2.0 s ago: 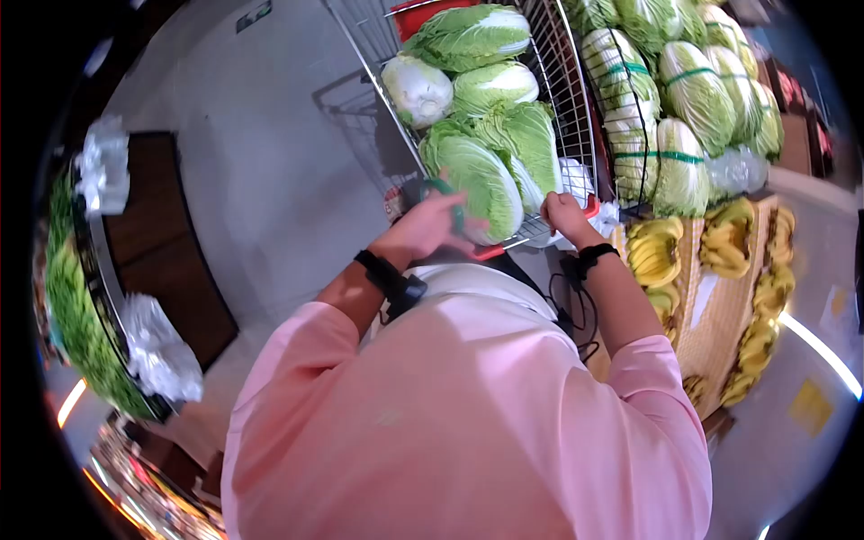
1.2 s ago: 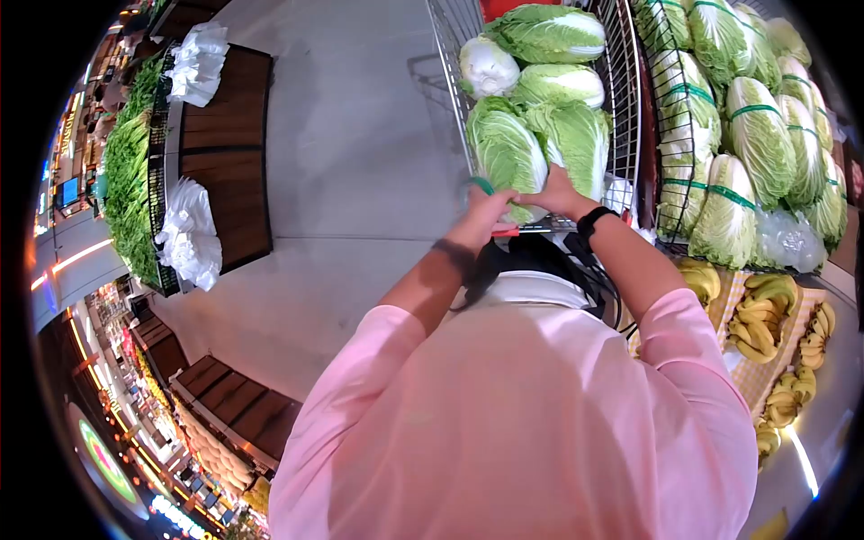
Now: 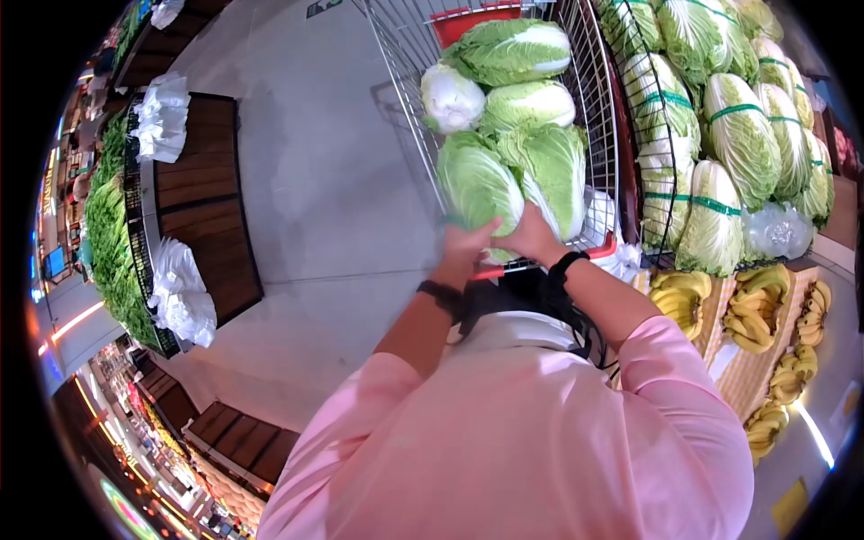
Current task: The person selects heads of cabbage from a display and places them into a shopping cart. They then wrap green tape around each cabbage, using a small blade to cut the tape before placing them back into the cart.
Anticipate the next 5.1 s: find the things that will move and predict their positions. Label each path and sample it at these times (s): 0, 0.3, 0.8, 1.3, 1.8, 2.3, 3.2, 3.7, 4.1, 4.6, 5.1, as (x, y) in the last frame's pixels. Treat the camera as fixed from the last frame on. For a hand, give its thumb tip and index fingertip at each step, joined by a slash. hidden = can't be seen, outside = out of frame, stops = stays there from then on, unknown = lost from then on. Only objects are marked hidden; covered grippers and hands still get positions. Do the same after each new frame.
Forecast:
large leafy napa cabbage: (481, 188) (496, 176) (490, 163) (485, 157) (488, 176) (477, 180) (471, 150) (548, 142) (568, 144) (575, 132) (572, 136)
green tape roll: (452, 224) (475, 205) (475, 199) (455, 192) (455, 71) (455, 108) (453, 62) (532, 48) (548, 55) (519, 35) (429, 85)
left hand: (501, 218)/(484, 220) (526, 210)/(505, 204) (521, 198)/(492, 196) (477, 190)/(445, 158) (475, 91)/(462, 55) (484, 123)/(466, 115) (482, 81)/(479, 87) (566, 70)/(557, 78) (580, 71)/(574, 80) (543, 46)/(538, 31) (441, 75)/(452, 68)
right hand: (488, 246)/(523, 203) (512, 226)/(513, 197) (494, 229)/(541, 175) (482, 218)/(535, 168) (536, 204)/(529, 214) (532, 201)/(510, 201) (530, 179)/(512, 183) (613, 190)/(589, 193) (620, 197)/(598, 201) (619, 188)/(623, 201) (589, 201)/(626, 205)

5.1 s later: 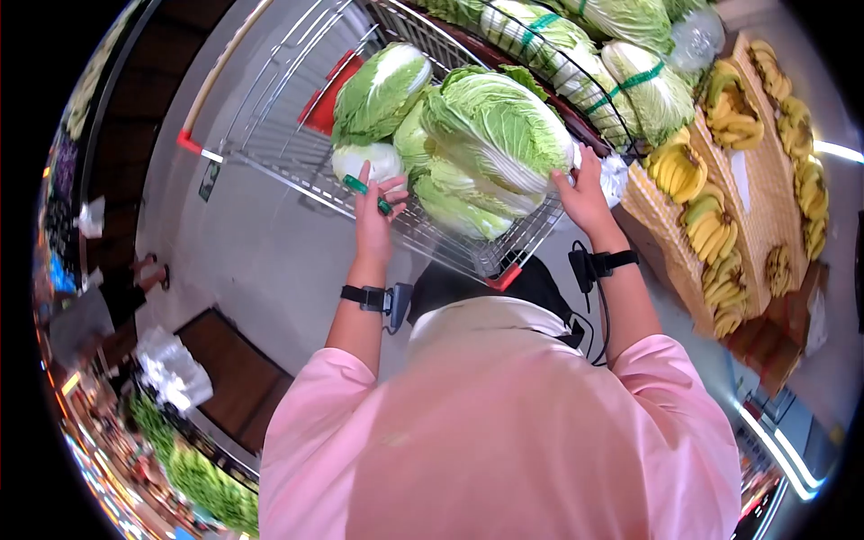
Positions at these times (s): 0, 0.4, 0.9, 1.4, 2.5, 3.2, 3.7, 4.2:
green tape roll: (367, 194) (494, 280) (549, 379) (473, 444) (473, 390) (544, 350) (623, 291) (617, 288)
left hand: (370, 180)/(369, 164) (530, 297)/(526, 266) (586, 396)/(587, 367) (500, 464)/(497, 445) (444, 396)/(441, 375) (544, 378)/(554, 350) (647, 307)/(623, 283) (632, 306)/(615, 290)
right hand: (557, 170)/(583, 145) (634, 188)/(657, 157) (611, 429)/(626, 392) (510, 457)/(525, 456) (555, 424)/(572, 421) (623, 231)/(572, 210) (597, 200)/(547, 191) (610, 217)/(573, 214)

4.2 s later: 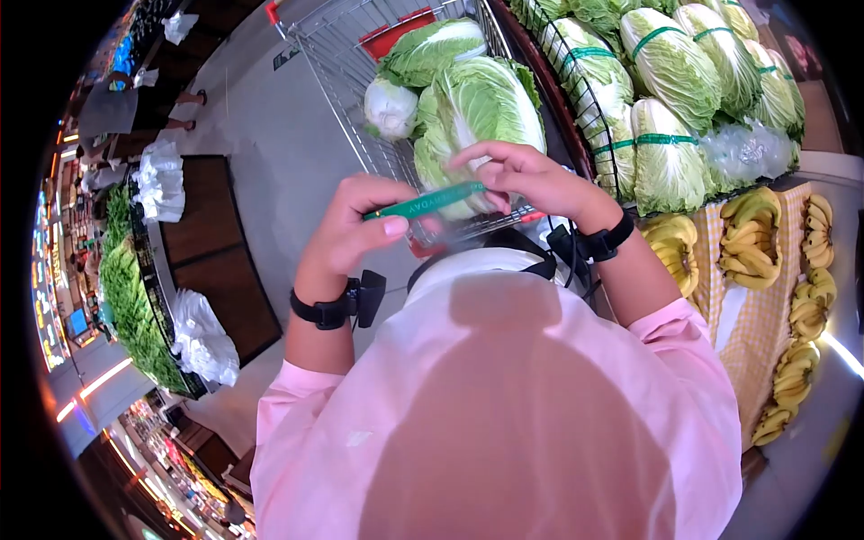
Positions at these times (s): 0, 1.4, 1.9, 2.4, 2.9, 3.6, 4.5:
green tape roll: (412, 213) (527, 136) (486, 140) (465, 143) (454, 145) (422, 151) hidden
left hand: (403, 227)/(424, 228) (551, 147)/(517, 164) (502, 143)/(490, 155) (478, 143)/(475, 153) (471, 143)/(457, 155) (422, 155)/(415, 165) (426, 143)/(410, 157)
right hand: (484, 185)/(451, 166) (546, 112)/(536, 94) (530, 112)/(535, 97) (534, 106)/(542, 97) (496, 112)/(524, 102) (487, 107)/(530, 98) (491, 102)/(528, 97)

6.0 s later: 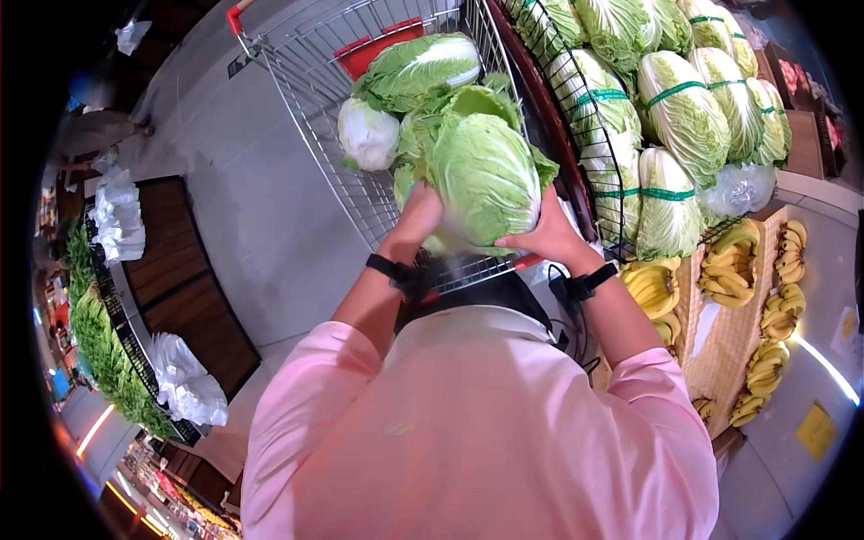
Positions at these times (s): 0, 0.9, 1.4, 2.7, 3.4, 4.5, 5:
large leafy napa cabbage: (485, 175) (525, 170) (526, 164) (508, 161) (507, 158) (476, 176) (429, 226)
green tape roll: hidden (449, 162) (457, 167) (434, 150) (426, 113) (435, 112) (390, 154)
left hand: (443, 165)/(454, 166) (475, 173)/(466, 143) (456, 149)/(464, 144) (434, 165)/(410, 143) (455, 107)/(445, 117) (460, 106)/(470, 111) (406, 201)/(405, 156)
right hand: (505, 236)/(527, 174) (530, 237)/(532, 194) (562, 194)/(545, 178) (548, 128)/(541, 134) (537, 139)/(523, 147) (496, 162)/(480, 165) (447, 270)/(460, 207)

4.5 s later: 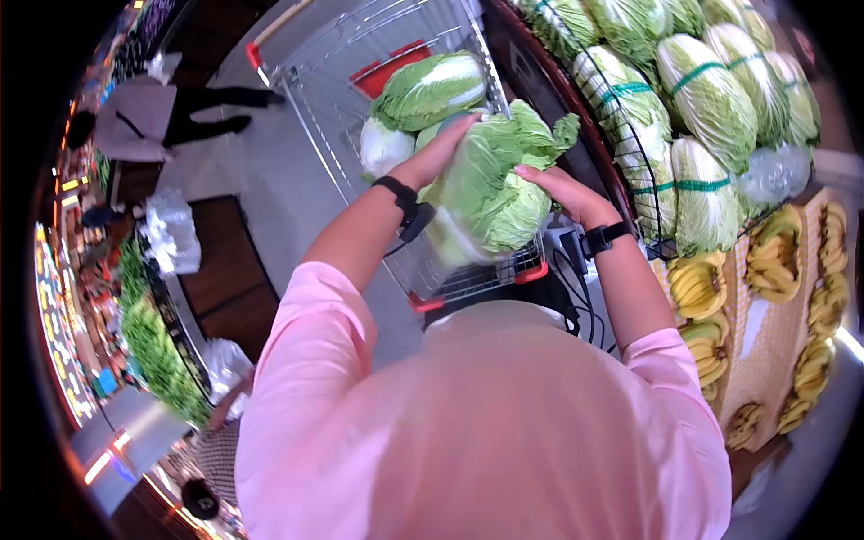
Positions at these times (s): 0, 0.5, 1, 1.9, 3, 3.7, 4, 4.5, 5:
large leafy napa cabbage: (494, 185) (468, 235) (470, 222) (444, 199) (443, 201) (418, 212) (434, 212) (444, 216) (454, 216)
green tape roll: (456, 126) (417, 169) (401, 158) (400, 165) (376, 177) (437, 178) (427, 189) (419, 194) (431, 196)
left hand: (476, 119)/(491, 121) (434, 212)/(433, 169) (447, 224)/(431, 164) (394, 187)/(382, 161) (368, 182)/(362, 161) (414, 184)/(421, 166) (414, 201)/(408, 186) (405, 201)/(408, 189) (415, 196)/(417, 185)
right hand: (517, 169)/(506, 173) (478, 276)/(489, 215) (510, 194)/(467, 199) (469, 220)/(460, 199) (446, 233)/(427, 222) (446, 238)/(438, 208) (445, 238)/(417, 226) (457, 245)/(423, 230) (478, 253)/(432, 225)

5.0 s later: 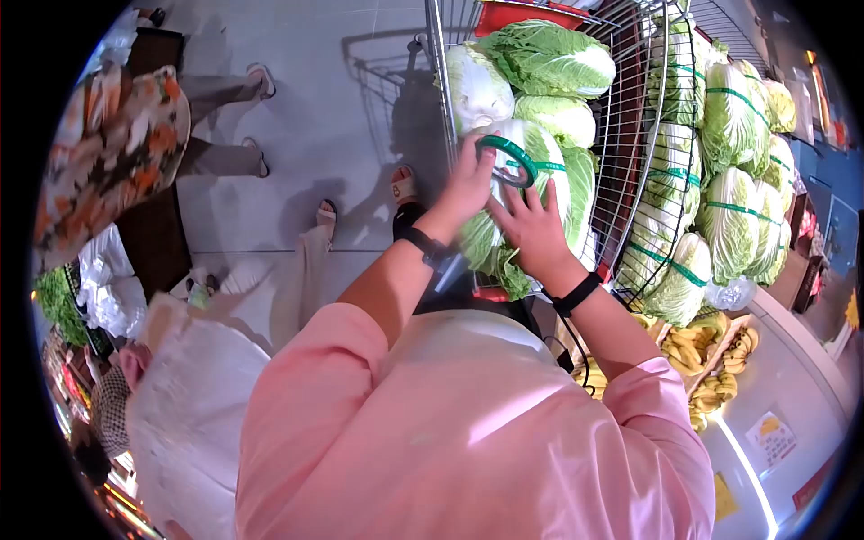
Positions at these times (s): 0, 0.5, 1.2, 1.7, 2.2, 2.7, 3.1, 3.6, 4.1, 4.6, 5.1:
large leafy napa cabbage: (516, 196) (510, 204) (501, 208) (516, 207) (515, 204) (523, 207) (518, 200) (520, 198) (588, 219) (596, 229) (576, 218)
green tape roll: (505, 161) (515, 172) (515, 174) (519, 178) (526, 169) (536, 177) (522, 173) (520, 178) (593, 192) (618, 216) (608, 216)
left hand: (490, 150)/(491, 137) (505, 159)/(503, 145) (519, 240)/(479, 200) (494, 250)/(473, 230) (504, 228)/(494, 223) (500, 218)/(481, 252) (494, 200)/(527, 219) (493, 206)/(528, 217) (576, 239)/(592, 243) (597, 259)/(586, 257) (558, 274)/(530, 250)
right hand: (516, 245)/(490, 193) (525, 194)/(546, 172) (532, 195)/(538, 180) (544, 194)/(542, 174) (540, 176)/(554, 156) (557, 199)/(541, 189) (538, 190)/(526, 194) (538, 196)/(551, 196) (619, 226)/(610, 201) (626, 238)/(607, 221) (618, 238)/(603, 217)

